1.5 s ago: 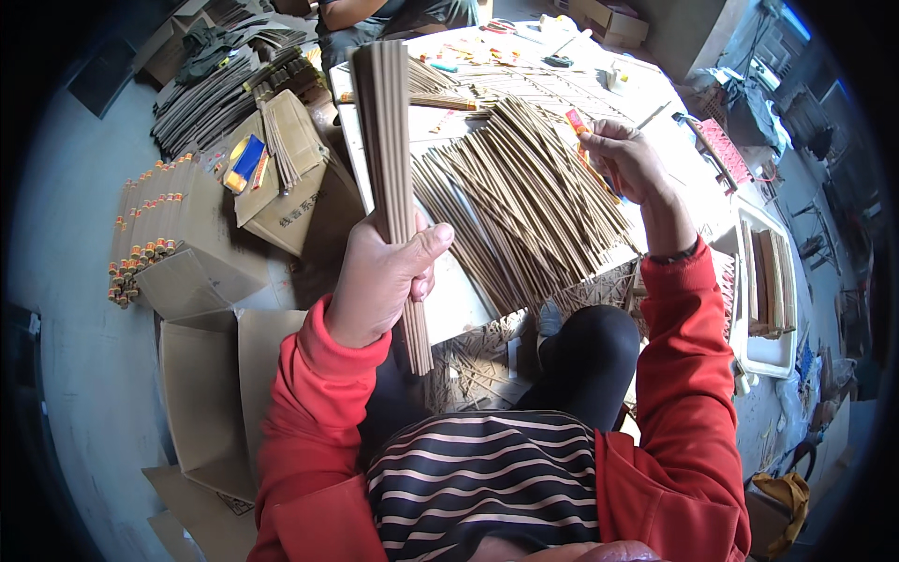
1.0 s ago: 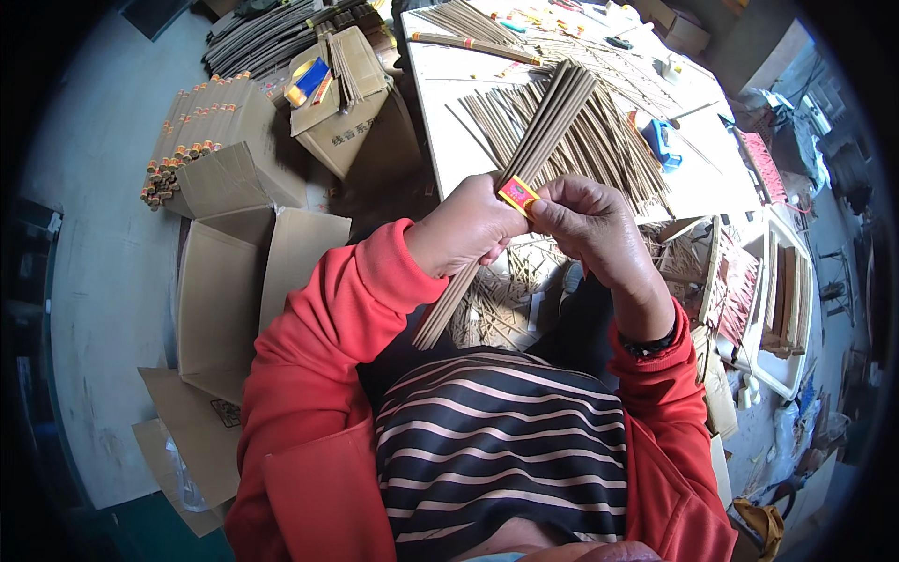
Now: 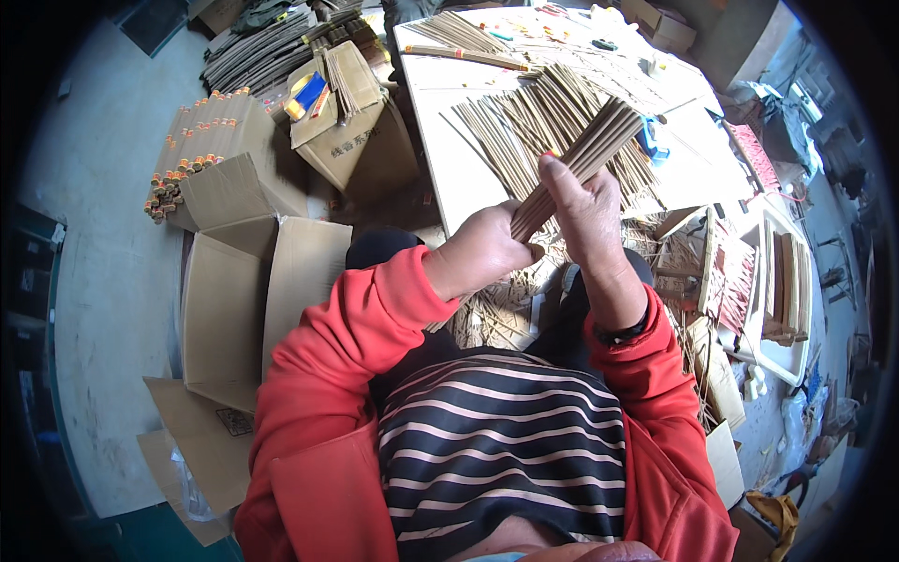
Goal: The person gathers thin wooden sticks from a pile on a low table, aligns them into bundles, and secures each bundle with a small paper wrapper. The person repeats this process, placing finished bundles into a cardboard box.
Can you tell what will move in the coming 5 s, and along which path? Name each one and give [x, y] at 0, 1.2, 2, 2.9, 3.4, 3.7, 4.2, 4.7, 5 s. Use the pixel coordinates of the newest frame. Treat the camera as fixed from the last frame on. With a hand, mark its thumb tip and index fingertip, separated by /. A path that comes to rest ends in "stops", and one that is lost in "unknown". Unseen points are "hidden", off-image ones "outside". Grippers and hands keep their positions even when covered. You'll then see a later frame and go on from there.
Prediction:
bundle of thin brown sticks: [531, 215] [508, 232] [518, 244] [515, 232] [506, 211] [509, 221] [510, 226] [511, 222] [503, 202]
red and yellow paper wrapper: [549, 157] [511, 225] [518, 239] [515, 229] [509, 203] [513, 214] [513, 221] [514, 217] [510, 197]
left hand: [545, 249]/[538, 233] [525, 255]/[526, 244] [505, 228]/[529, 271] [493, 208]/[518, 245] [487, 189]/[512, 223] [493, 199]/[518, 239] [492, 203]/[519, 249] [493, 203]/[515, 238] [492, 189]/[512, 208]
right hand: [541, 162]/[538, 178] [507, 227]/[532, 230] [513, 247]/[529, 243] [513, 233]/[527, 213] [508, 214]/[533, 212] [510, 223]/[530, 236] [513, 230]/[527, 245] [513, 227]/[532, 232] [510, 213]/[535, 212]

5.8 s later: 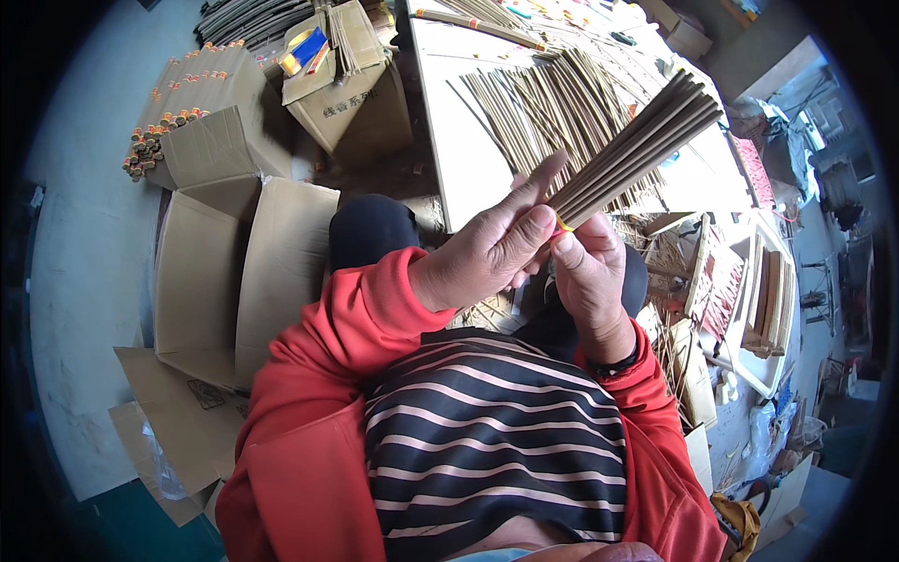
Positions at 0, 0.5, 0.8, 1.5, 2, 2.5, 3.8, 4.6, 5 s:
bundle of thin brown sticks: [553, 222] [570, 240] [560, 236] [547, 224] [542, 218] [542, 217] [561, 235] [544, 217] [539, 218]
red and yellow paper wrapper: [559, 226] [571, 249] [567, 240] [552, 228] [549, 221] [549, 220] [568, 242] [535, 207] [540, 215]
left hand: [548, 216]/[559, 167] [556, 217]/[587, 231] [553, 219]/[562, 260] [540, 210]/[533, 173] [534, 201]/[532, 179] [539, 200]/[538, 184] [556, 221]/[569, 227] [548, 222]/[543, 240] [542, 225]/[546, 191]
right hand: [564, 239]/[546, 207] [574, 270]/[556, 203] [564, 262]/[555, 217] [545, 249]/[552, 211] [544, 241]/[556, 235] [550, 234]/[563, 238] [565, 258]/[566, 198] [565, 213]/[554, 224] [557, 211]/[550, 214]

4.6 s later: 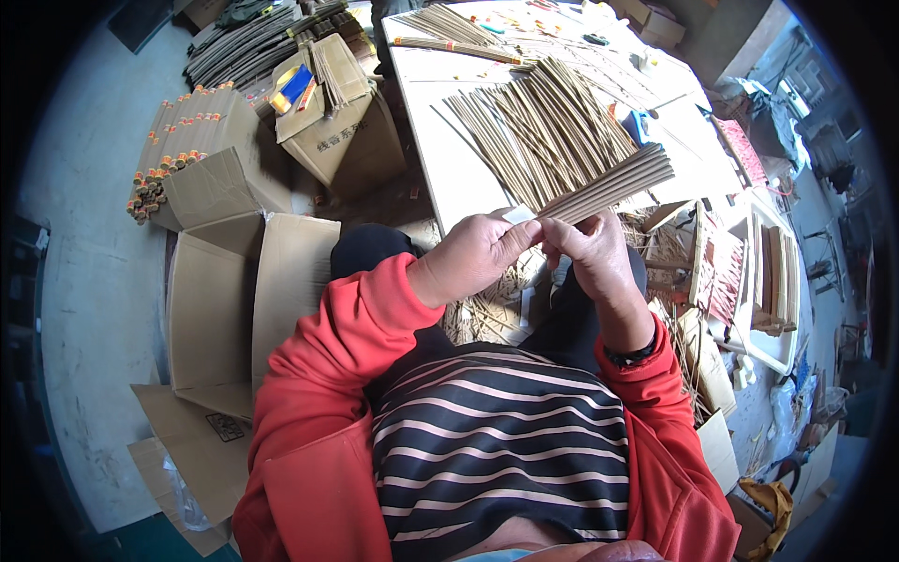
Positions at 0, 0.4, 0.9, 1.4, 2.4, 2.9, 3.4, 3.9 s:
bundle of thin brown sticks: [531, 225] [527, 226] [526, 224] [519, 214] [519, 209] [521, 211] [519, 212] [520, 218]
red and yellow paper wrapper: [521, 216] [527, 224] [528, 241] [527, 226] [524, 208] stops
left hand: [535, 229]/[535, 248] [530, 232]/[531, 201] [520, 245]/[531, 195] [507, 235]/[515, 188] [504, 234]/[512, 180] [504, 236]/[512, 183] [523, 220]/[527, 207] [520, 210]/[531, 229]
right hand: [549, 218]/[541, 230] [542, 218]/[537, 222] [540, 215]/[536, 227] [532, 206]/[527, 224] [523, 217]/[524, 218] [525, 216]/[528, 213] [529, 222]/[533, 205] [529, 228]/[531, 198]

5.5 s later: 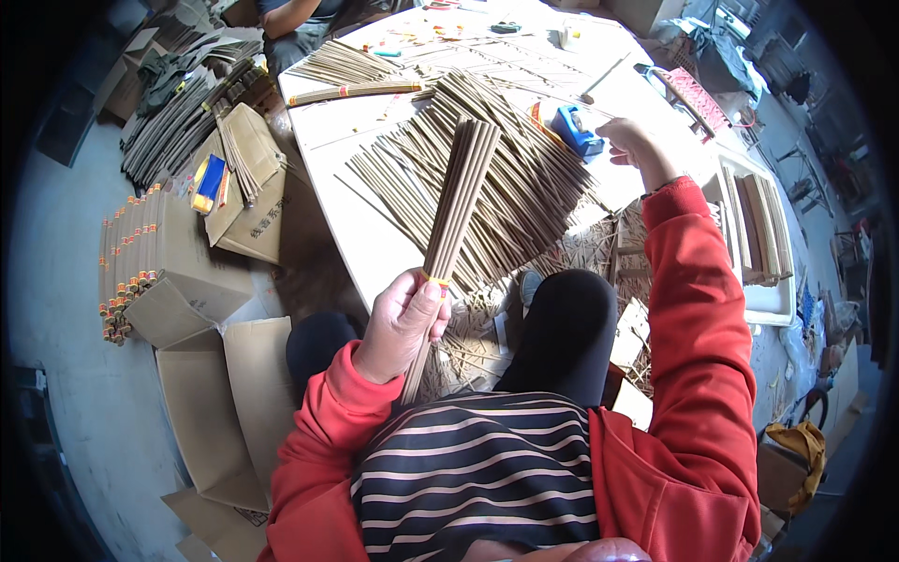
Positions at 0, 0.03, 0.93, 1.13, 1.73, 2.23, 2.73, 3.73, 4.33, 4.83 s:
bundle of thin brown sticks: [434, 285] [433, 284] [436, 280] [432, 282] [414, 270] [415, 301] [414, 296] [411, 313] [405, 318] [321, 254]
red and yellow paper wrapper: [435, 282] [434, 281] [438, 279] [434, 280] [415, 268] [415, 301] [415, 292] [411, 313] [405, 318] hidden
left hand: [433, 282]/[445, 288] [432, 281]/[445, 288] [436, 278]/[449, 287] [432, 278]/[446, 287] [417, 271]/[437, 271] [438, 305]/[435, 298] [434, 307]/[416, 298] [434, 334]/[439, 324] [368, 311]/[427, 317] [360, 246]/[356, 249]
right hand: [592, 129]/[599, 131] [590, 129]/[598, 131] [605, 146]/[601, 145] [598, 145]/[596, 147] [590, 138]/[588, 148] [432, 315]/[439, 314] [421, 303]/[437, 307] [418, 314]/[447, 277] [410, 320]/[401, 265] [445, 251]/[448, 253]

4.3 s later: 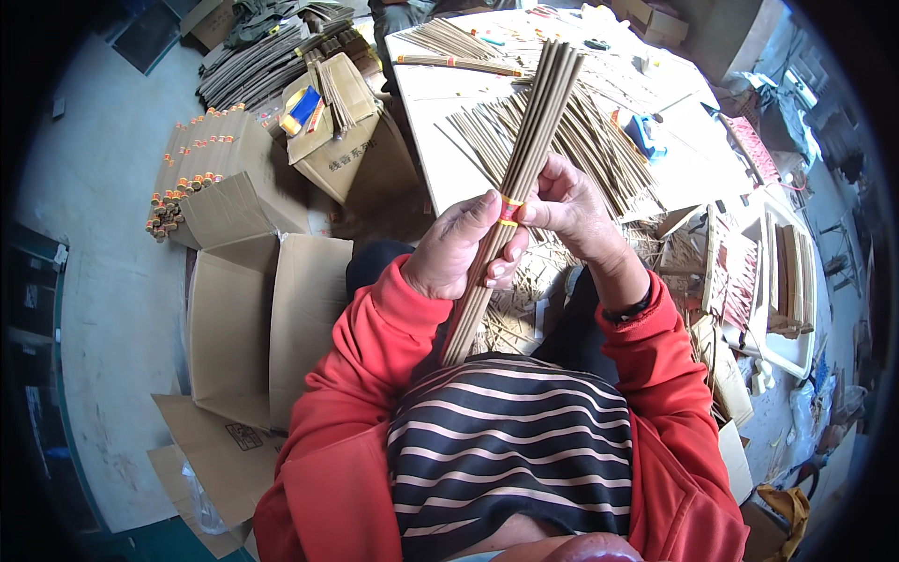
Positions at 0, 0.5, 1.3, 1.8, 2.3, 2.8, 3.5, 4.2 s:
bundle of thin brown sticks: [510, 211] [456, 141] [494, 217] [484, 231] [486, 222] [451, 138] [445, 143] [469, 209]
left hand: [487, 190]/[529, 214] [493, 141]/[485, 147] [441, 76]/[438, 74] [465, 88]/[466, 81] [366, 111]/[392, 68] [484, 77]/[449, 48] [472, 75]/[451, 59] [490, 129]/[471, 151]
right hand: [515, 211]/[512, 174] [545, 178]/[544, 184] [458, 236]/[476, 227] [443, 245]/[448, 225] [446, 214]/[462, 192] [418, 161]/[420, 124] [412, 157]/[425, 133] [424, 209]/[433, 190]

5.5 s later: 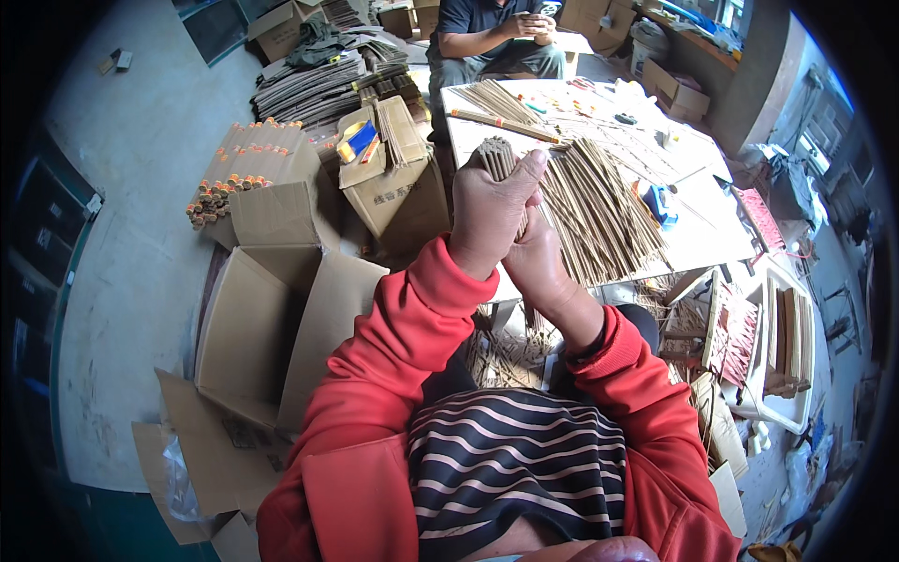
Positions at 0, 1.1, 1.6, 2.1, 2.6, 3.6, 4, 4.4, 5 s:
bundle of thin brown sticks: [513, 218] [497, 358] [513, 337] [544, 261] [512, 237] [495, 256] [502, 257] [491, 286] [493, 320]
red and yellow paper wrapper: hidden [481, 374] [495, 351] [531, 275] [499, 249] [484, 267] [490, 270] [477, 299] [475, 337]
red and yellow paper wrapper: hidden hidden hidden hidden hidden [632, 182] [643, 174] [618, 217] [552, 256]
blue tape dispenser: [659, 205] [659, 205] [659, 205] [659, 205] [655, 210] [678, 228] stops
left hand: [541, 161]/[523, 171] [573, 342]/[573, 328] [577, 313]/[579, 304] [598, 212]/[595, 232] [556, 198]/[553, 217] [541, 226]/[537, 245] [546, 229]/[542, 248] [545, 233]/[543, 255] [551, 266]/[555, 274]
right hand: [483, 230]/[499, 209] [566, 272]/[571, 281] [576, 259]/[579, 269] [605, 180]/[599, 191] [657, 226]/[668, 222] [630, 187]/[635, 197] [641, 169]/[642, 173] [614, 192]/[609, 195] [557, 256]/[567, 279]

